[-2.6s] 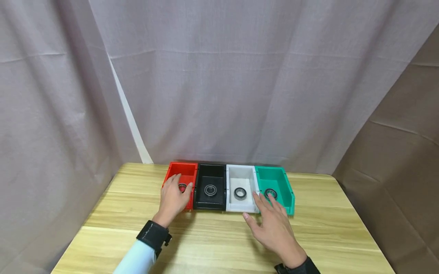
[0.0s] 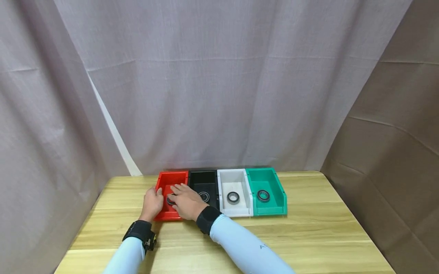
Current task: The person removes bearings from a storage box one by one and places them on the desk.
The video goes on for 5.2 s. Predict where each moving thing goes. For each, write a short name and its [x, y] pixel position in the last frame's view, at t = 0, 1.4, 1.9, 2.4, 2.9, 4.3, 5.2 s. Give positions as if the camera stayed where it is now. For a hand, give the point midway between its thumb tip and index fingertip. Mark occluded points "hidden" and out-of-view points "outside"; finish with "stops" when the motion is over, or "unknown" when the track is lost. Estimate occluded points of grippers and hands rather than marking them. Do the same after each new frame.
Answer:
black-sealed metal ball bearing: [171, 200] [170, 202] [168, 200] [168, 201] [168, 210] [171, 236] [163, 246]
right hand: [179, 200] [181, 203] [179, 203] [173, 200] [174, 208] [178, 235] [173, 248]

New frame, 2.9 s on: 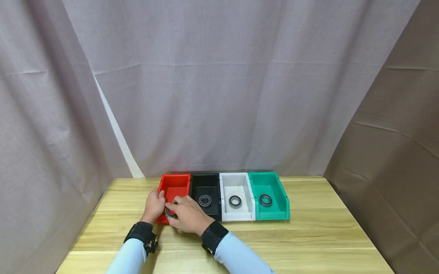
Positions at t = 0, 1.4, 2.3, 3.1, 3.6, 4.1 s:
black-sealed metal ball bearing: [170, 212] [173, 239] [164, 249] [165, 256] stops
right hand: [176, 210] [179, 238] [174, 252] [170, 259] stops

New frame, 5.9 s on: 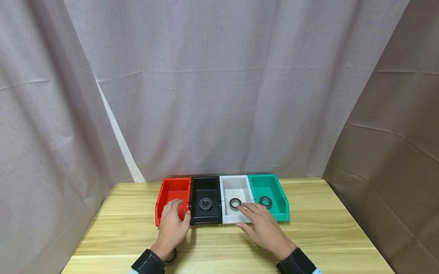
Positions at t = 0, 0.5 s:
left hand: [194, 205] [201, 191]

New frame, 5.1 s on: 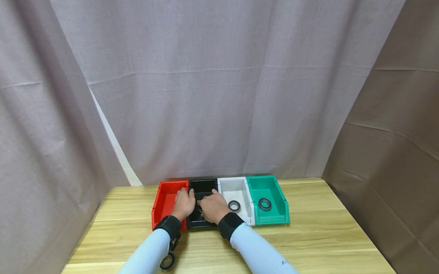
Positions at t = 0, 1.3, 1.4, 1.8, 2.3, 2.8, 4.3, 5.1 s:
black-sealed metal ball bearing: [201, 209] [202, 208] [201, 208] [201, 208] [201, 207] [201, 201] [205, 240] [203, 259]
right hand: [208, 209] [210, 208] [210, 208] [208, 207] [206, 204] [206, 197] [209, 240] [209, 262]

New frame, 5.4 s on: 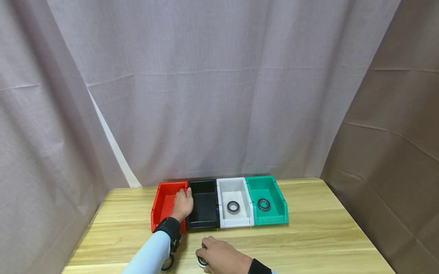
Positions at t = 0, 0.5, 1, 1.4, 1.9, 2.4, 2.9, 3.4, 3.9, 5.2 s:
left hand: [196, 190] [197, 190] [196, 190] [196, 189] [197, 190] [196, 191] [198, 186] [211, 203] [219, 201] [226, 192]
right hand: [208, 263] [208, 264] [208, 264] [208, 264] [208, 264] [205, 257] [230, 207] [258, 195] stops

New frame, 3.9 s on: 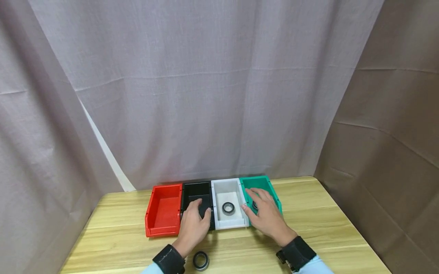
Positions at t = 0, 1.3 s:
left hand: [213, 202] [221, 193]

